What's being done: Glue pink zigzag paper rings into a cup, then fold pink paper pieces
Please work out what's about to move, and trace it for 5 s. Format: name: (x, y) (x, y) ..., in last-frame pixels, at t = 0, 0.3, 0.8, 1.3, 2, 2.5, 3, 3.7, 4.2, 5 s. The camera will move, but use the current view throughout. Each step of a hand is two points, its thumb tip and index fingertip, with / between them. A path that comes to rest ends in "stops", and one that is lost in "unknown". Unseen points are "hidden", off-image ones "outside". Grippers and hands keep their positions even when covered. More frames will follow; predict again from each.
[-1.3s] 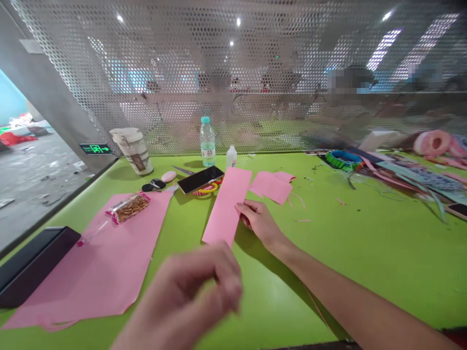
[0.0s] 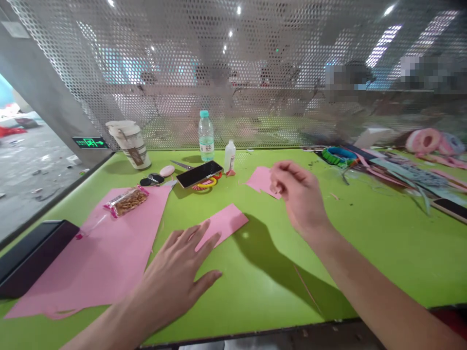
folded pink paper sheet: (217, 227) (215, 229) (211, 230) (215, 230) (212, 231) (212, 233) (212, 226) (201, 241) (199, 244) (199, 263)
left hand: (215, 269)/(219, 236) (207, 280)/(216, 239) (209, 284)/(214, 237) (208, 282)/(212, 238) (211, 259)/(215, 237) (208, 246)/(217, 250) (215, 251)/(219, 247) (185, 305)/(190, 301) (177, 302)/(193, 301) (180, 190)/(178, 199)
right hand: (271, 171)/(273, 178) (226, 242)/(223, 250) (216, 240)/(222, 244) (242, 220)/(247, 215) (239, 210)/(243, 213) (230, 212)/(236, 219) (229, 212)/(234, 219) (228, 213)/(234, 221) (228, 213)/(234, 222) (217, 266)/(211, 238)

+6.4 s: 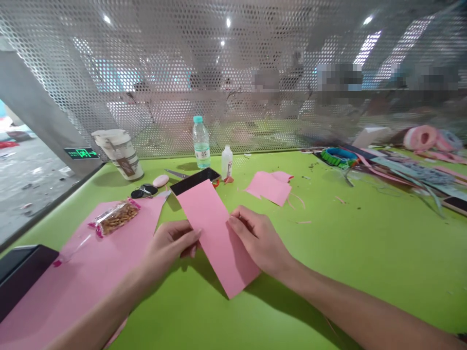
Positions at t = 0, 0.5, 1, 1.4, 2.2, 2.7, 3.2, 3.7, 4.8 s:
folded pink paper sheet: (217, 236) (207, 248) (213, 239) (210, 268) (214, 234) (209, 240) (196, 272) (220, 260) (222, 282)
left hand: (206, 228)/(200, 247) (200, 228)/(197, 242) (202, 227)/(198, 242) (209, 235)/(198, 252) (195, 215)/(195, 222) (194, 214)/(195, 216) (198, 219)/(198, 229) (201, 227)/(203, 224) (208, 239)/(210, 227)

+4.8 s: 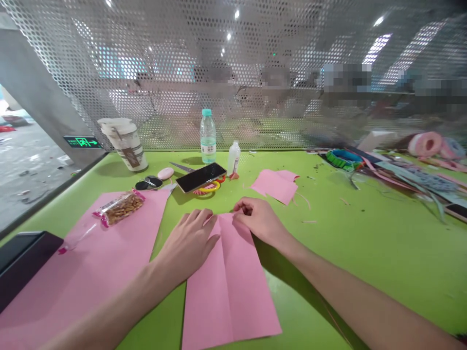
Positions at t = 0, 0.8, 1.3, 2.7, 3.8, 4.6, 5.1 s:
folded pink paper sheet: (227, 277) (225, 279) (224, 278) (224, 259) (223, 259) (221, 259) (227, 247)
right hand: (236, 215)/(234, 215) (236, 215)/(236, 220) (236, 216)/(237, 221) (234, 216)/(236, 220) (236, 222)/(236, 227) (236, 223)/(238, 227) (240, 218)/(240, 223)

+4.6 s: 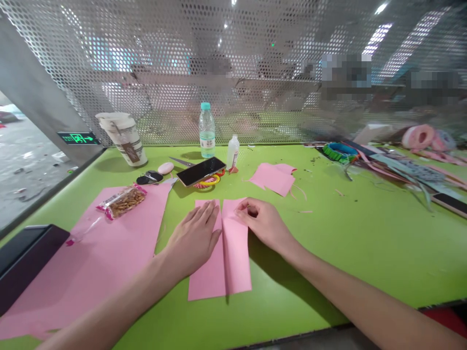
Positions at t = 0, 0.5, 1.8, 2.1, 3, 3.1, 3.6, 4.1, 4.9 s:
folded pink paper sheet: (223, 248) (228, 236) (230, 237) (232, 232) (238, 233) (239, 232) (244, 233) (268, 237) (240, 248)
pink paper strip: hidden hidden hidden hidden hidden hidden hidden (215, 229) (209, 208)
left hand: (218, 228)/(218, 206) (219, 232)/(219, 211) (220, 234)/(220, 211) (218, 232)/(221, 214) (223, 243)/(224, 220) (222, 244)/(224, 220) (222, 243)/(224, 220) (223, 243)/(224, 219) (243, 233)/(230, 219)
right hand: (236, 214)/(238, 218) (240, 210)/(240, 214) (245, 227)/(245, 231) (248, 226)/(248, 229) (248, 238)/(248, 241) (249, 240)/(249, 241) (252, 247)/(254, 253) (273, 257)/(272, 254) (240, 247)/(247, 228)

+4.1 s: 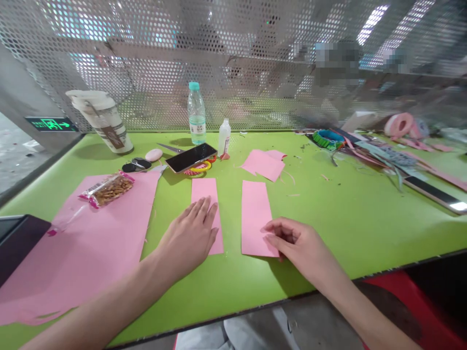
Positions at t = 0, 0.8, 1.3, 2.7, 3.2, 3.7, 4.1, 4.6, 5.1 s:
folded pink paper sheet: (258, 219) (231, 229) (244, 232) (238, 238) (236, 233) (243, 227) (248, 232) (249, 232) (243, 215)
pink paper strip: (207, 214) (199, 193) stops
left hand: (215, 227)/(216, 204) (233, 214)/(221, 202) (232, 213)/(219, 171) (225, 208)/(226, 195) (226, 203)/(225, 191) (226, 212)/(227, 205) (233, 223)/(227, 208) (232, 221)/(226, 206) (231, 220)/(228, 198)
right hand: (262, 237)/(261, 235) (230, 227)/(238, 210) (255, 206)/(255, 179) (247, 194)/(245, 196) (246, 196)/(245, 197) (246, 193)/(244, 194) (246, 196)/(245, 200) (249, 201)/(248, 198) (248, 196)/(247, 196)

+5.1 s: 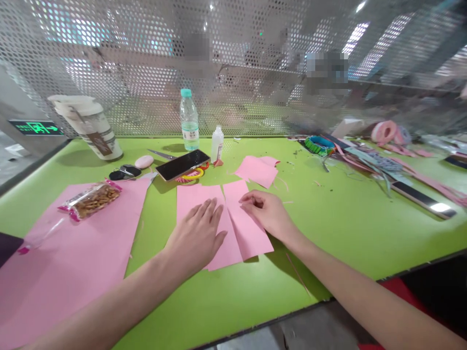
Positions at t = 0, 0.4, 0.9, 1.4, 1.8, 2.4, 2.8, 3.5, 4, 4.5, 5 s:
folded pink paper sheet: (236, 225) (243, 223) (249, 223) (253, 223) (262, 226) (268, 203) (191, 218) (200, 235) (197, 239) (198, 240) (214, 186)
pink paper strip: (188, 204) (188, 204) (188, 204) (188, 204) (188, 204) (188, 204) (188, 204) (181, 228) (177, 243) (177, 244) hidden
pink paper strip: hidden hidden hidden (221, 225) (219, 225) (207, 222) (189, 198) hidden hidden hidden hidden
left hand: (224, 231)/(221, 206) (228, 236)/(221, 207) (228, 236)/(221, 207) (228, 236)/(221, 207) (227, 236)/(221, 207) (206, 211)/(207, 203) (172, 176)/(173, 186) unknown
right hand: (241, 204)/(240, 204) (244, 212)/(242, 208) (250, 227)/(245, 212) (255, 236)/(249, 216) (266, 243)/(258, 221) (266, 223)/(253, 190) (190, 235)/(192, 214) (199, 215)/(199, 191) (201, 216)/(204, 197) (207, 214)/(203, 201) (235, 185)/(236, 165)

